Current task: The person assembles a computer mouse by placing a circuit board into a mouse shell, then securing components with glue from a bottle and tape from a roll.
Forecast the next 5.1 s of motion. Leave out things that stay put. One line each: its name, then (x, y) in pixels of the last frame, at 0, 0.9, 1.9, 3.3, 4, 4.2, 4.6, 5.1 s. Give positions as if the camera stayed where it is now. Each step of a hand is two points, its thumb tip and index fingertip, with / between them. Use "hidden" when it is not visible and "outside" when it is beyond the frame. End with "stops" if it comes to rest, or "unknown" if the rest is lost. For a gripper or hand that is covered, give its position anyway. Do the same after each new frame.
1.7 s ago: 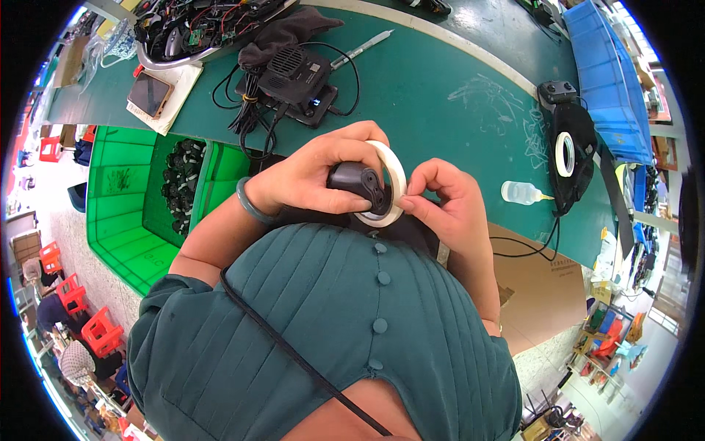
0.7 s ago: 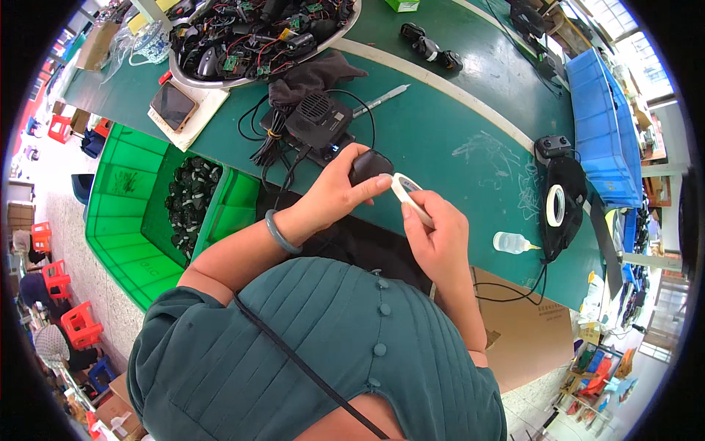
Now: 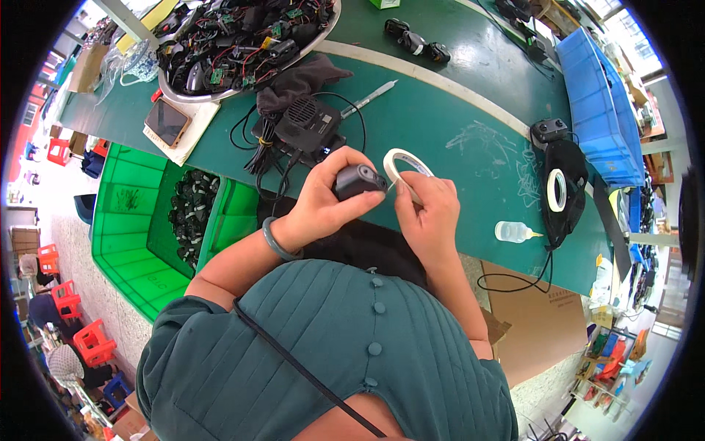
black plastic mouse shell: (359, 183) (359, 204) (366, 215) (368, 210) (371, 203) (371, 218) (357, 198) (357, 148)
roll of white masking tape: (409, 176) (457, 170) (457, 170) (457, 170) (457, 170) (457, 170) (457, 170) (368, 213)
left hand: (379, 201)/(369, 175) (357, 217)/(381, 198) (365, 252)/(372, 193) (355, 217)/(387, 175) (366, 217)/(385, 167) (369, 228)/(392, 182) (353, 200)/(385, 184) (360, 139)/(367, 142)
right hand: (405, 181)/(408, 184) (382, 220)/(398, 212) (374, 240)/(387, 203) (363, 227)/(388, 213) (367, 223)/(384, 201) (375, 235)/(385, 211) (433, 189)/(446, 171) (381, 248)/(379, 233)

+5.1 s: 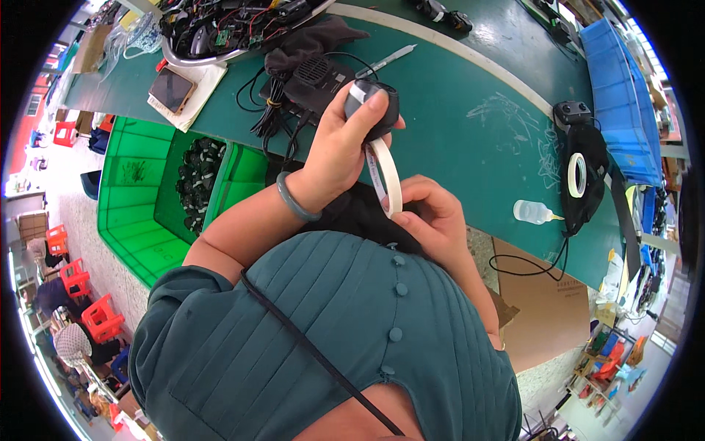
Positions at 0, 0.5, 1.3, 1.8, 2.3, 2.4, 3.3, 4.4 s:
black plastic mouse shell: (372, 107) (379, 117) (379, 121) (384, 127) (379, 128) (368, 119) (377, 132) (360, 145)
roll of white masking tape: (382, 176) (369, 188) (367, 193) (370, 198) (372, 196) (377, 185) (429, 154) (478, 137)
left hand: (376, 97)/(383, 102) (406, 122)/(390, 116) (409, 132)/(390, 127) (412, 140)/(392, 132) (400, 129)/(391, 125) (385, 109)/(384, 112) (402, 151)/(379, 111) (370, 170)/(380, 131)
right hand: (394, 216)/(394, 200) (390, 206)/(394, 186) (387, 207)/(397, 196) (389, 210)/(400, 200) (399, 230)/(409, 217) (402, 215)/(417, 189) (414, 177)/(417, 164) (449, 135)/(468, 117)

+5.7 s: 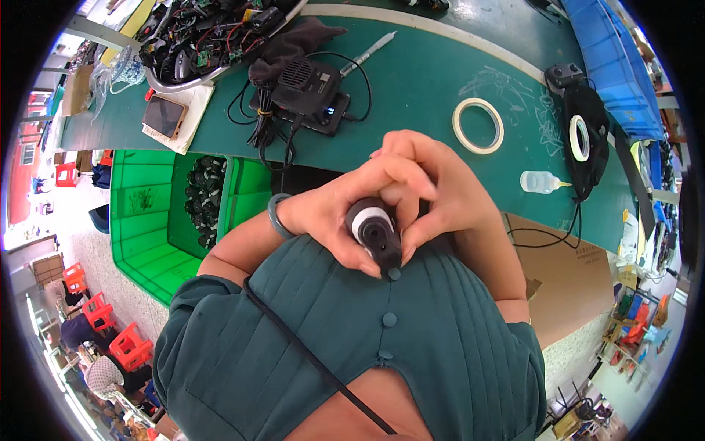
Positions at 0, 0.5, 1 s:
black plastic mouse shell: (374, 233) (377, 183) (386, 184)
left hand: (364, 284)/(415, 197) (396, 231)/(405, 106) (403, 208)/(428, 126)
right hand: (399, 261)/(408, 179) (435, 166)/(436, 148) (381, 204)/(400, 179)

